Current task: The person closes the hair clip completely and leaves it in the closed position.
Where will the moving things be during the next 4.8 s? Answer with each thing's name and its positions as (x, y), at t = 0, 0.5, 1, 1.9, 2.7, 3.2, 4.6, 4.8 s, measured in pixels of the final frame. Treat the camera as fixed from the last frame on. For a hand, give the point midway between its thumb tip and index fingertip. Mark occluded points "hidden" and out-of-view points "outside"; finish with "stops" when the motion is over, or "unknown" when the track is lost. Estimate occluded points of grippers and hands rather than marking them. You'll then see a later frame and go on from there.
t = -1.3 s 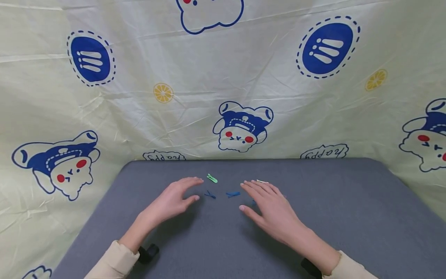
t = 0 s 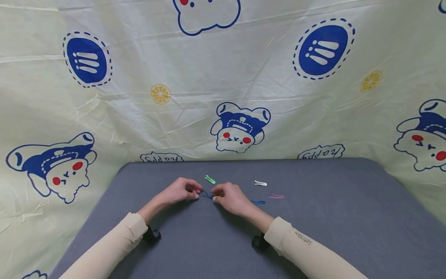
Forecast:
blue hair clip: (208, 195) (207, 196) (207, 195) (216, 192) (230, 191) (236, 201) (242, 211) (242, 212)
left hand: (209, 192) (208, 191) (208, 191) (209, 190) (222, 193) (233, 202) (247, 213) (246, 213)
right hand: (220, 194) (217, 195) (218, 193) (227, 190) (240, 191) (247, 201) (252, 209) (252, 210)

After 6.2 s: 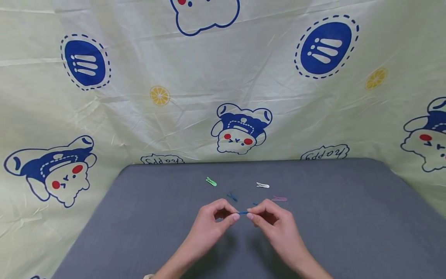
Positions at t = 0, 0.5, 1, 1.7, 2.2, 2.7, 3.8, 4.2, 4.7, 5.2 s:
blue hair clip: (243, 212) (242, 213) (241, 214) (240, 217) (236, 219) (231, 220) (220, 221) (220, 224) stops
left hand: (247, 214) (247, 214) (245, 213) (243, 214) (238, 216) (232, 219) (223, 221) stops
right hand: (255, 212) (255, 211) (252, 213) (250, 220) (246, 223) (241, 223) (234, 222) (233, 224) (233, 226) (233, 222)

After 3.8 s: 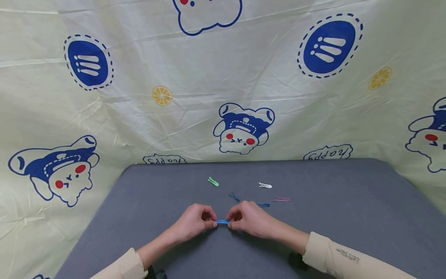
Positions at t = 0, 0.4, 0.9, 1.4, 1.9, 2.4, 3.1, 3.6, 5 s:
left hand: (225, 221) (224, 224) (224, 225) (222, 222) (217, 204) (212, 186) (209, 177) stops
right hand: (236, 222) (235, 225) (235, 226) (235, 222) (234, 206) (232, 189) (228, 179) (226, 179) (222, 183)

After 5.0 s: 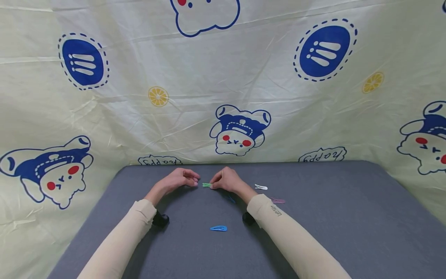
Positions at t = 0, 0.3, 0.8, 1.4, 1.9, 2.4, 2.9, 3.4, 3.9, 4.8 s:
green hair clip: (208, 185) (208, 186) (209, 182) (213, 179) (214, 179) (217, 182) (222, 185) (227, 186) (232, 189) (240, 203)
left hand: (206, 180) (206, 180) (206, 180) (208, 179) (211, 180) (214, 181) (218, 184) (222, 186) (225, 190) (233, 205)
right hand: (218, 184) (219, 185) (220, 182) (223, 180) (224, 180) (227, 181) (232, 185) (238, 186) (242, 189) (250, 203)

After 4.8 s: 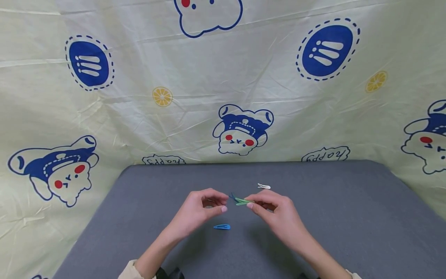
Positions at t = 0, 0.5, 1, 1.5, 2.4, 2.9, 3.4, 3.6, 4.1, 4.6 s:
green hair clip: (242, 201) (245, 208) (246, 215) (242, 221) (244, 225) (244, 224) (244, 220) stops
left hand: (236, 203) (239, 210) (245, 215) (250, 221) stops
right hand: (253, 202) (255, 209) (256, 215) (252, 221) stops

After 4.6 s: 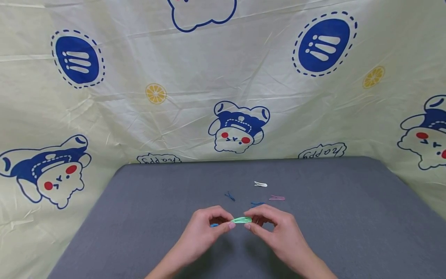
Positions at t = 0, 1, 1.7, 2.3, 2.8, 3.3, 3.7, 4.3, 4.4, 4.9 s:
left hand: (243, 221) (243, 223) (242, 218) (243, 218) (244, 221) (244, 223) (244, 223) (238, 208) (235, 202) (228, 192)
right hand: (251, 220) (251, 224) (251, 218) (251, 218) (252, 221) (253, 224) (253, 224) (248, 209) (247, 205) (241, 193)

